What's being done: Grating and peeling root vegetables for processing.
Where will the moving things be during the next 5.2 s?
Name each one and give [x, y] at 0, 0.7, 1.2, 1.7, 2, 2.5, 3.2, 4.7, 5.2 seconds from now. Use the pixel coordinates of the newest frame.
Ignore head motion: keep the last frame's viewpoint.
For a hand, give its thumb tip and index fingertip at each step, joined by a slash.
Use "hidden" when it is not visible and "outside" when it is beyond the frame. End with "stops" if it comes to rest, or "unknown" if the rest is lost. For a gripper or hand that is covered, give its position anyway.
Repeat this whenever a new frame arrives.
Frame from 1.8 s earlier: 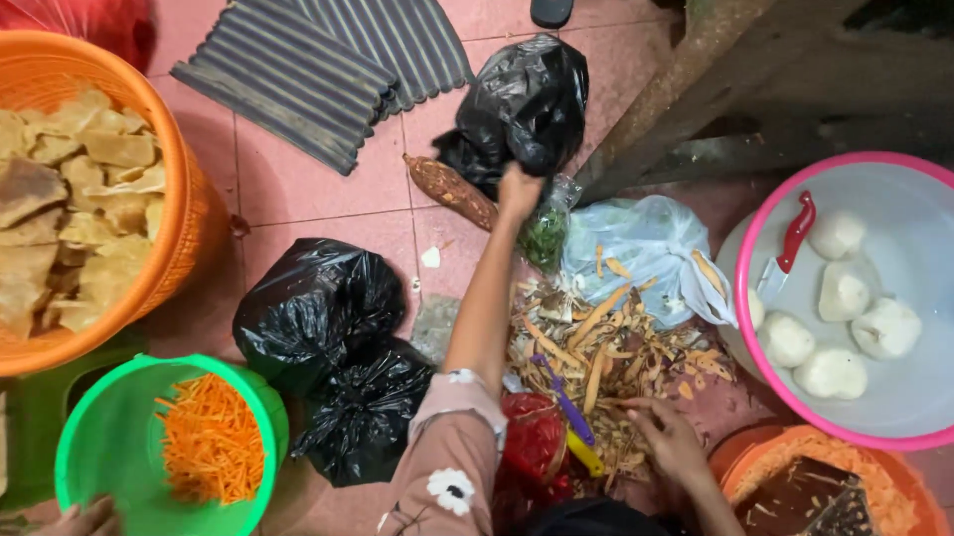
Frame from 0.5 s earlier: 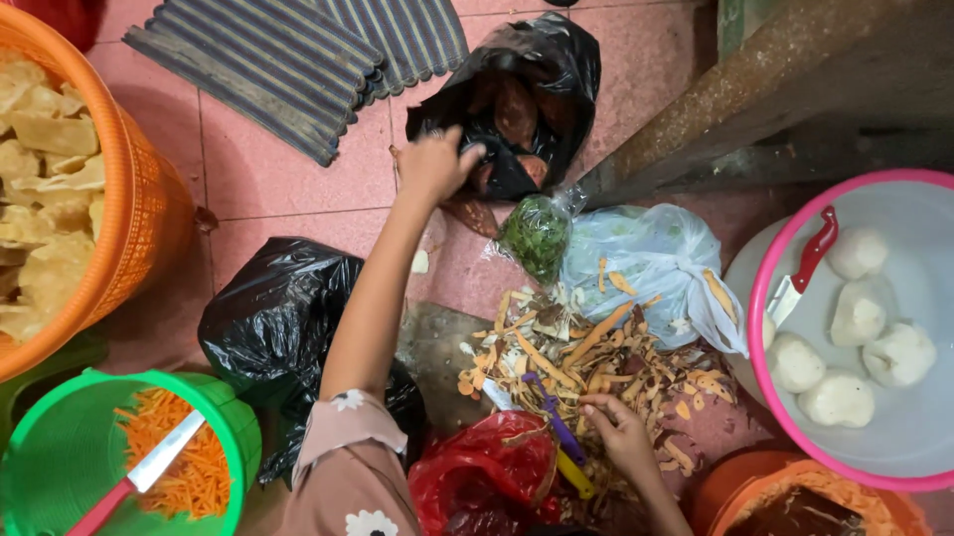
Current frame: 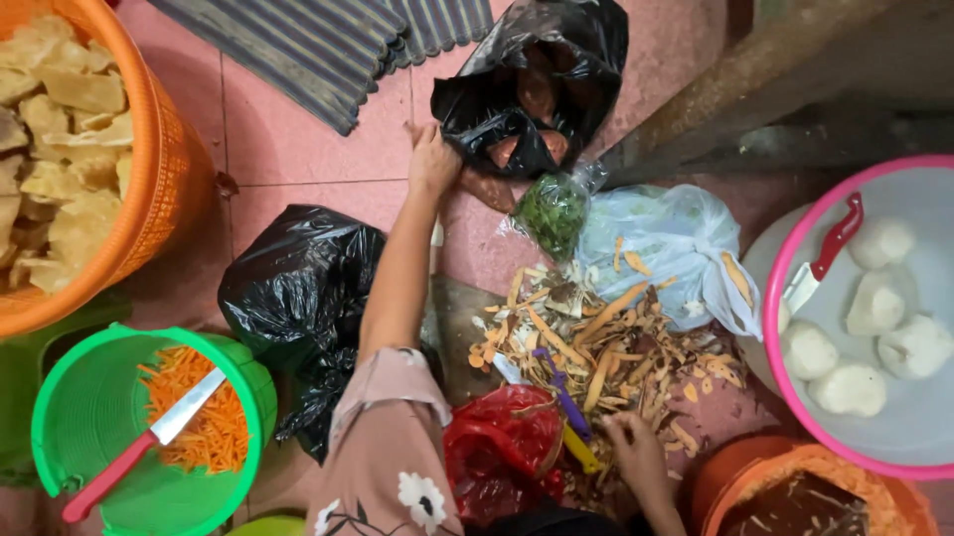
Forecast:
black plastic bag of sweet potatoes: [537, 83] [537, 83] [537, 83] [537, 83] [537, 83] [533, 96] [546, 137] stops
long slender brown sweet potato: [468, 177] [533, 325] [572, 358] [519, 216] [507, 225] [522, 210] stops
plump orange-fleshed sweet potato: hidden hidden hidden hidden hidden hidden [492, 114] [469, 210] [509, 231]
purple peeler: [565, 395] [566, 377] [561, 373] [573, 399] [569, 409] [553, 407] [581, 386] [570, 363] [578, 373]
left hand: [453, 151]/[452, 146] [501, 280]/[524, 271] [510, 298]/[554, 303] [519, 229]/[487, 230] [502, 157]/[494, 156] [532, 65]/[530, 70] [437, 163]/[445, 185] [474, 204]/[454, 214] [506, 213]/[508, 223]
right hand: [608, 422]/[612, 427] [580, 429]/[595, 410] [569, 411]/[582, 399] [586, 443]/[593, 427] [595, 441]/[599, 425] [621, 474]/[627, 457] [606, 450]/[607, 435] [565, 401]/[572, 394] [563, 388]/[577, 377]

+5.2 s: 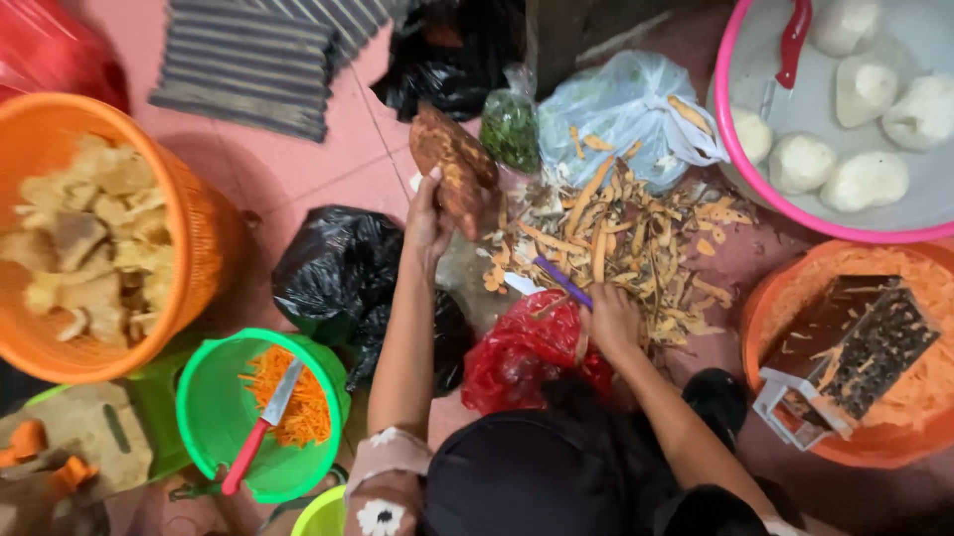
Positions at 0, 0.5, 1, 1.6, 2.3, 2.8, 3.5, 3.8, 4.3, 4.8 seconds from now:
plump orange-fleshed sweet potato: [449, 176] [518, 222] [564, 271] [536, 295] [549, 294] [607, 310] [582, 294] [575, 295] [571, 310] [567, 292]
purple peeler: [562, 278] [644, 376] [674, 416] [711, 383] [698, 368] [657, 329] stops
metal box grater: [847, 354] [847, 354] [847, 354] [847, 354] [847, 354] [837, 359] [896, 409] [865, 434] [860, 410] [860, 410]
left hand: [436, 159]/[448, 170] [498, 217]/[519, 212] [540, 249]/[564, 260] [531, 274]/[533, 291] [533, 275]/[549, 284] [591, 289]/[627, 302] [566, 274]/[602, 274] [555, 267]/[598, 276] [558, 284]/[586, 296] [547, 271]/[585, 276]
right hand: [582, 308]/[591, 293] [623, 336]/[619, 340] [639, 345]/[651, 329] [668, 325]/[676, 322] [634, 329]/[644, 311] [695, 387]/[732, 378] [863, 446]/[866, 438] [812, 424]/[810, 438] [803, 284]/[812, 281] [792, 262]/[782, 251]

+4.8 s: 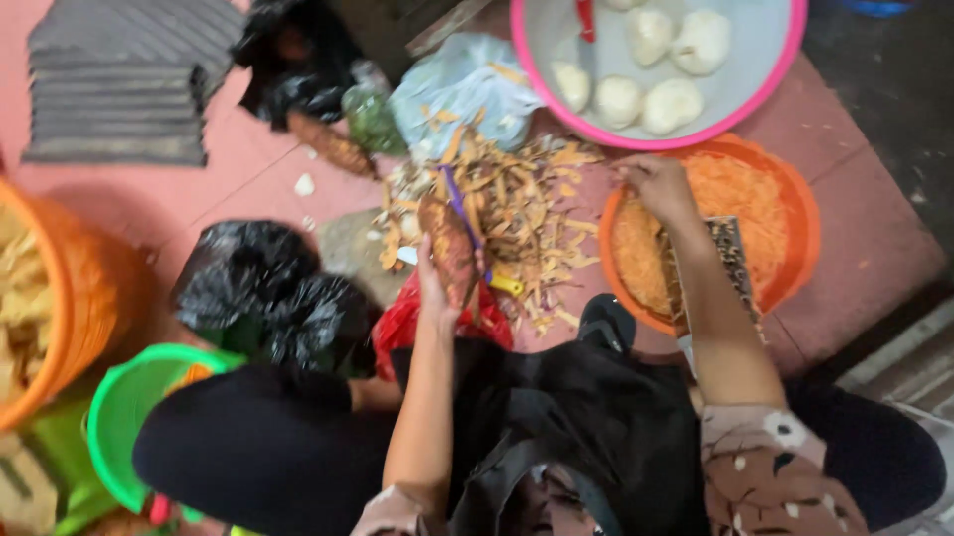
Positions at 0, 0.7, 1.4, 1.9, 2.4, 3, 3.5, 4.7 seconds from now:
plump orange-fleshed sweet potato: [449, 247] [438, 234] [442, 239] [463, 255] [459, 245] [438, 235] [436, 236] [466, 238]
purple peeler: [462, 211] [479, 210] [454, 264] [467, 243] [506, 231] [467, 264] [464, 264] [480, 262]
left hand: [424, 231]/[462, 230] [409, 221]/[436, 226] [417, 243]/[439, 242] [435, 234]/[465, 240] [434, 227]/[465, 236] [411, 229]/[433, 231] [413, 228]/[429, 231] [440, 227]/[468, 233]
right hand: [625, 174]/[615, 168] [508, 225]/[512, 212] [481, 271]/[484, 255] [481, 248]/[484, 235] [503, 230]/[507, 227] [486, 271]/[490, 256] [483, 268]/[486, 252] [497, 263]/[500, 248]

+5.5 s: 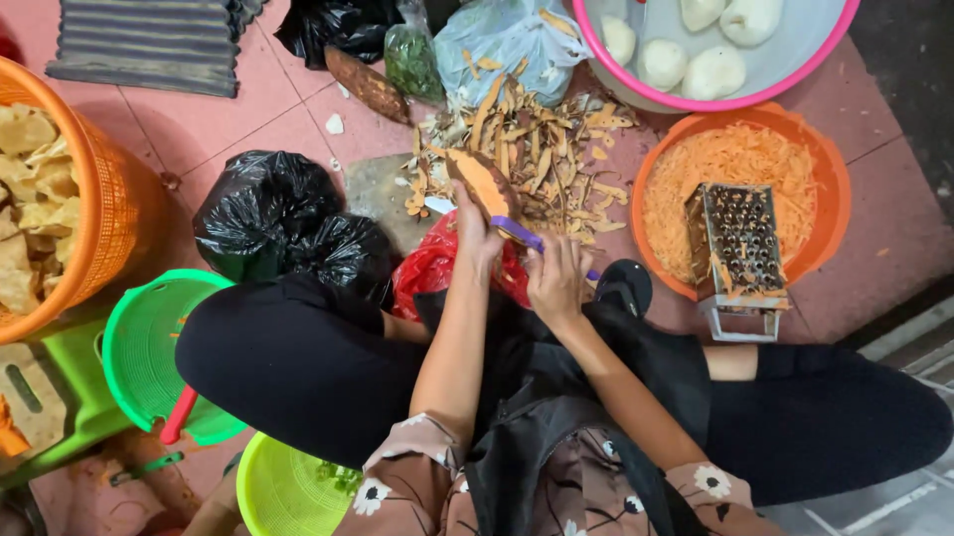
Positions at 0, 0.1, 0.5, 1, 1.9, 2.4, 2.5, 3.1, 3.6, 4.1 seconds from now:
plump orange-fleshed sweet potato: [481, 185] [477, 186] [491, 200] [504, 226] [494, 216] [516, 231] [518, 232] [490, 191] [475, 203] [479, 211]
purple peeler: [526, 238] [524, 237] [527, 217] [536, 183] [522, 220] [555, 189] [554, 183] [578, 206] [525, 242] [522, 241]
left hand: [454, 177]/[491, 172] [449, 178]/[483, 172] [459, 187]/[496, 186] [487, 201]/[514, 209] [468, 200]/[500, 203] [497, 203]/[526, 213] [501, 207]/[528, 215] [470, 177]/[498, 180] [451, 196]/[479, 186] [458, 201]/[483, 190]
right hand: [528, 247]/[535, 234] [527, 247]/[534, 232] [529, 227]/[536, 212] [536, 192]/[540, 182] [527, 225]/[531, 211] [555, 192]/[561, 180] [555, 193]/[560, 179] [575, 228]/[583, 222] [526, 252]/[530, 235] [525, 248]/[527, 233]

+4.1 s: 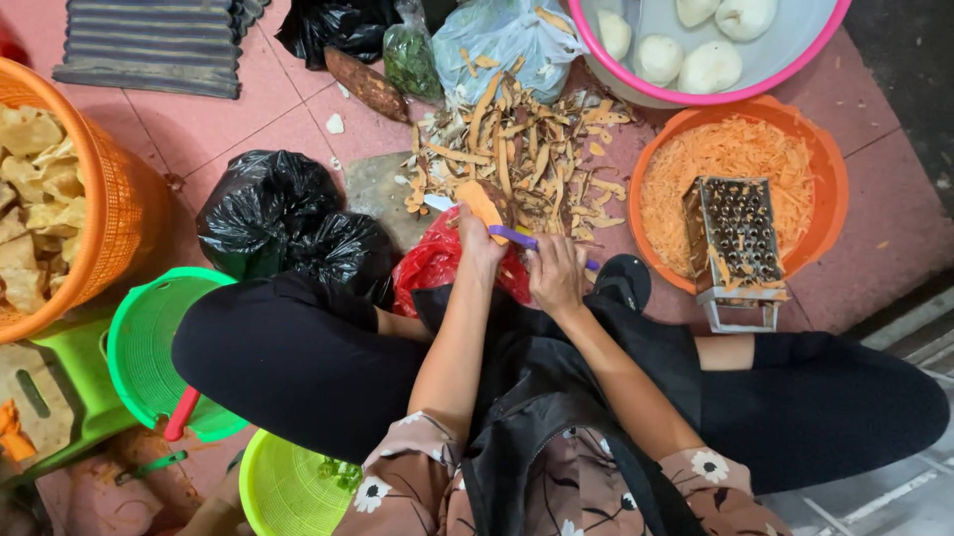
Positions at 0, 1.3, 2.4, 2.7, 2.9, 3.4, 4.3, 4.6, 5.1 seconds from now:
plump orange-fleshed sweet potato: [481, 210] [497, 207] [519, 222] [517, 228] [513, 236] [515, 242] [501, 226] [509, 235] [506, 238]
purple peeler: [525, 241] [555, 193] [594, 161] [552, 199] [555, 193] [556, 197] [561, 185] [573, 166] [566, 189]
left hand: [459, 200]/[485, 189] [475, 181]/[503, 198] [529, 242]/[519, 203] [528, 237]/[518, 204] [526, 240]/[516, 211] [531, 252]/[521, 218] [500, 227]/[505, 208] [502, 240]/[510, 210] [499, 249]/[509, 217]
right hand: [528, 248]/[530, 233] [544, 202]/[567, 199] [585, 174]/[591, 166] [551, 204]/[557, 192] [553, 201]/[561, 187] [557, 206]/[564, 200] [557, 191]/[563, 186] [569, 175]/[575, 165] [561, 192]/[566, 183]

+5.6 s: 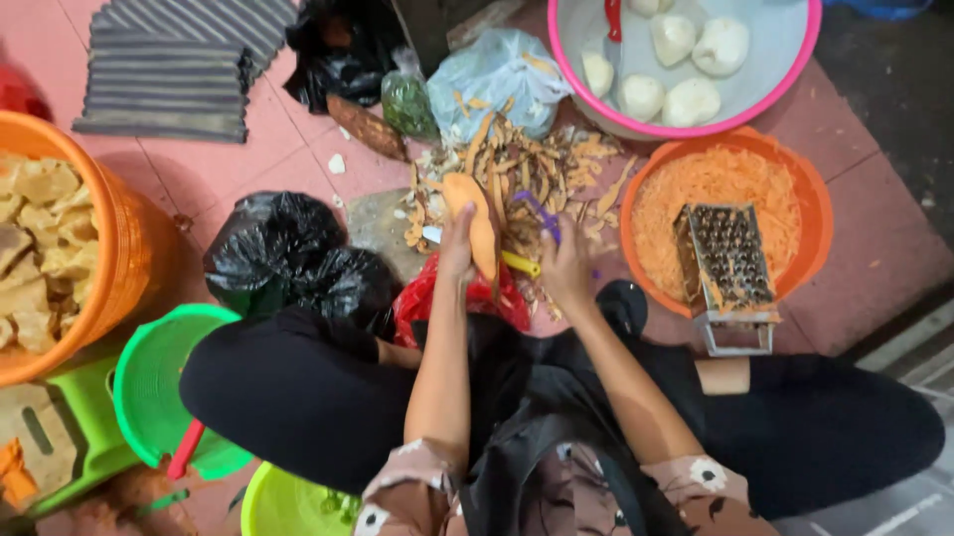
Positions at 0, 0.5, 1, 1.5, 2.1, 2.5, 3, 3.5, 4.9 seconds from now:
plump orange-fleshed sweet potato: [473, 222] [472, 230] [493, 244] [486, 229] [500, 239] [486, 229] [483, 227] [484, 232] [493, 240]
purple peeler: [546, 220] [511, 262] [515, 221] [536, 249] [549, 212] [517, 244] [506, 250] [510, 227] [520, 210]
left hand: [470, 208]/[473, 208] [449, 210]/[466, 215] [476, 213]/[492, 223] [461, 205]/[488, 212] [484, 212]/[501, 217] [460, 208]/[472, 212] [457, 215]/[483, 213] [461, 214]/[471, 216] [483, 225]/[484, 207]
right hand: [544, 232]/[553, 216] [512, 268]/[516, 255] [513, 228]/[517, 221] [533, 255]/[539, 245] [536, 208]/[541, 204] [515, 249]/[520, 236] [509, 257]/[511, 245] [509, 236]/[513, 222] [522, 215]/[528, 207]

